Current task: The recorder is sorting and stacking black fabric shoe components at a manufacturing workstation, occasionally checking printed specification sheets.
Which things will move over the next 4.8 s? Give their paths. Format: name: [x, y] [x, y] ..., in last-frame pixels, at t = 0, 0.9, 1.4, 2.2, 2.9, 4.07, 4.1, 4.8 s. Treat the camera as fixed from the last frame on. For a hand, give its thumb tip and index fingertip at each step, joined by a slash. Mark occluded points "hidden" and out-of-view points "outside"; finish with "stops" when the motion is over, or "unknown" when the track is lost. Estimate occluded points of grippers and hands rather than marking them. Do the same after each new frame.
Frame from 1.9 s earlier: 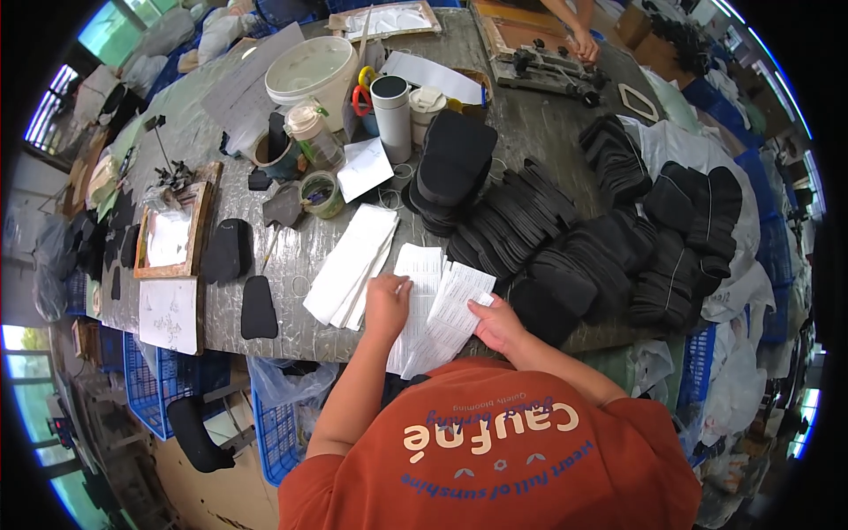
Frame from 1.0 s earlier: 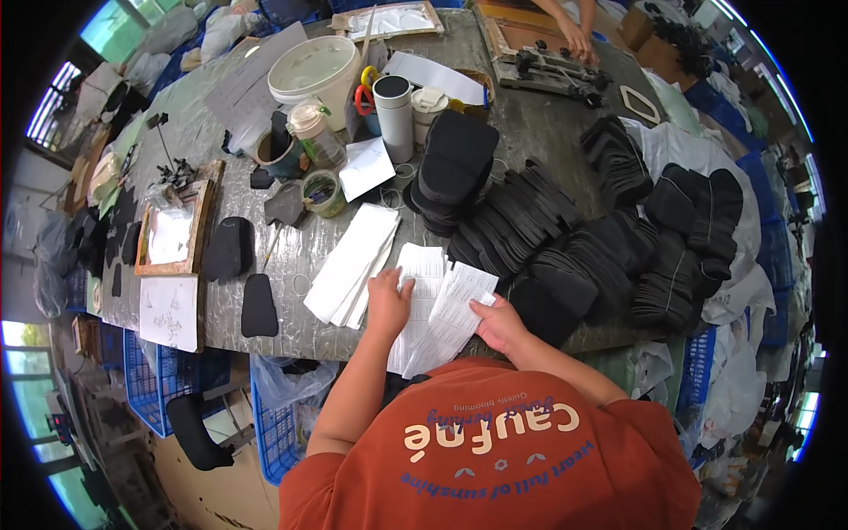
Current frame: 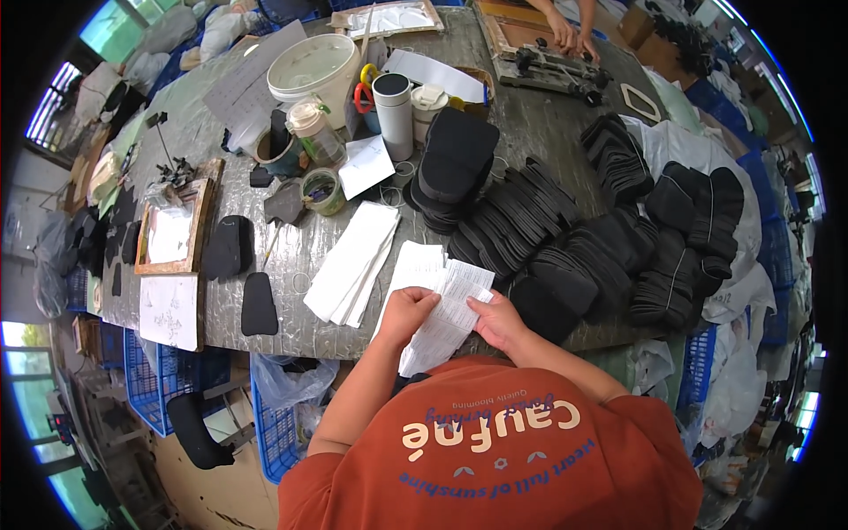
bundle of printed paper slips: [447, 317] [447, 315] [448, 315] [457, 311] [475, 280] [534, 292] [529, 296] [435, 312]
left hand: [436, 299]/[437, 303] [431, 295]/[431, 298] [436, 296]/[436, 296] [432, 308]/[426, 298] [445, 295]/[447, 296] [499, 303]/[494, 302] [491, 307]/[487, 306] [444, 322]/[452, 306]
right hand: [468, 300]/[461, 286] [469, 298]/[462, 286] [469, 299]/[461, 286] [473, 299]/[465, 285] [516, 251]/[503, 239] [557, 293]/[561, 269] [557, 296]/[564, 270] [472, 320]/[483, 289]

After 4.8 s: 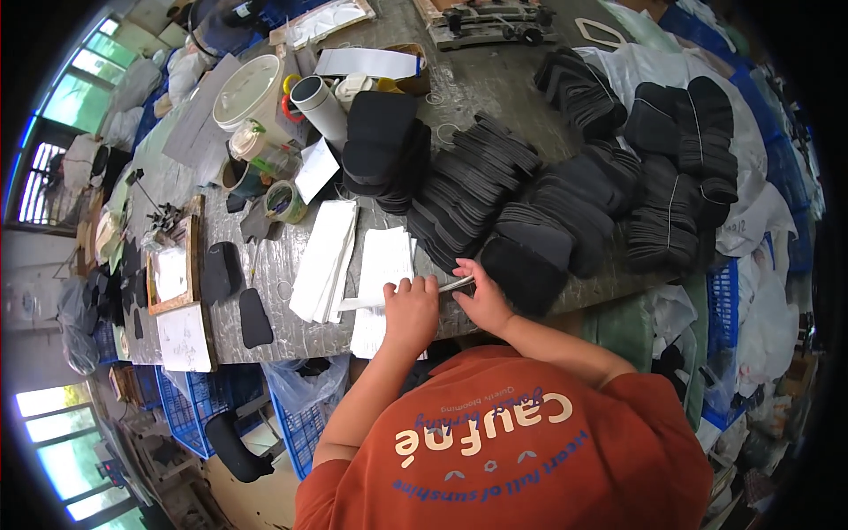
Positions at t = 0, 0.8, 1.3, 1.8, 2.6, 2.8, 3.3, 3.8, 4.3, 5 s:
bundle of printed paper slips: [413, 294] [530, 246] [445, 281] [440, 288] [432, 235] [427, 234] [447, 232] [454, 195] [345, 260] [298, 337]
thin rubber band: hidden hidden [354, 264] [402, 269] [436, 227] [429, 228] [452, 207] [392, 220] [348, 230] [283, 313]
left hand: [423, 303]/[428, 286] [377, 264]/[378, 263] [345, 269]/[345, 269] [380, 252]/[381, 242] [399, 220]/[411, 211] [395, 219]/[406, 210] [433, 256]/[428, 248] [425, 266]/[425, 229] [327, 290]/[331, 287] [297, 361]/[301, 357]
right hand: [455, 296]/[460, 262] [560, 215]/[561, 196] [447, 274]/[425, 243] [437, 290]/[422, 273] [465, 228]/[460, 211] [448, 230]/[445, 225] [459, 214]/[458, 194] [454, 205]/[445, 191] [433, 257]/[420, 238] [344, 239]/[315, 236]

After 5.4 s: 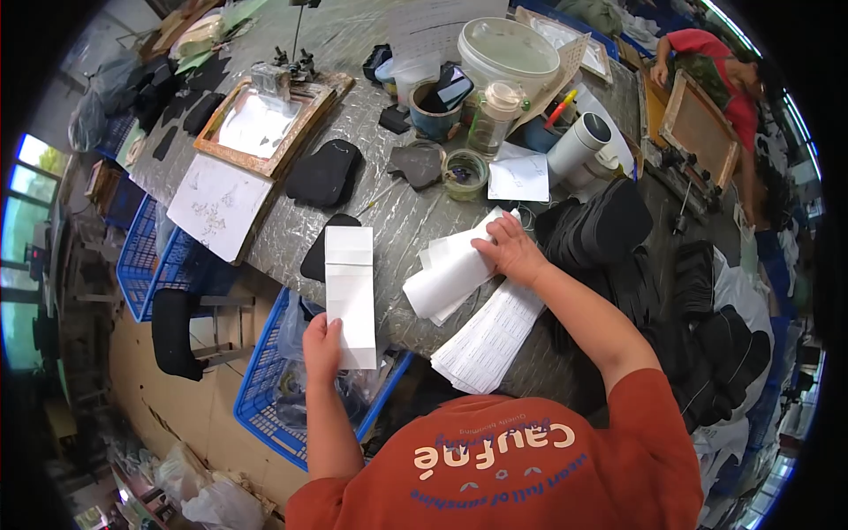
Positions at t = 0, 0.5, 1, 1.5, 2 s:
bundle of printed paper slips: [350, 297] [438, 250] hidden hidden hidden
stack of folded white sheets: [458, 269] [475, 282] [457, 266] stops
left hand: [336, 321]/[339, 317] [409, 255]/[408, 250] [423, 251]/[421, 242] [481, 319]/[468, 297] [473, 323]/[462, 296]
right hand: [493, 255]/[473, 242] [504, 276]/[497, 272] [485, 259]/[470, 233] [499, 345]/[516, 331] [501, 342]/[506, 325]

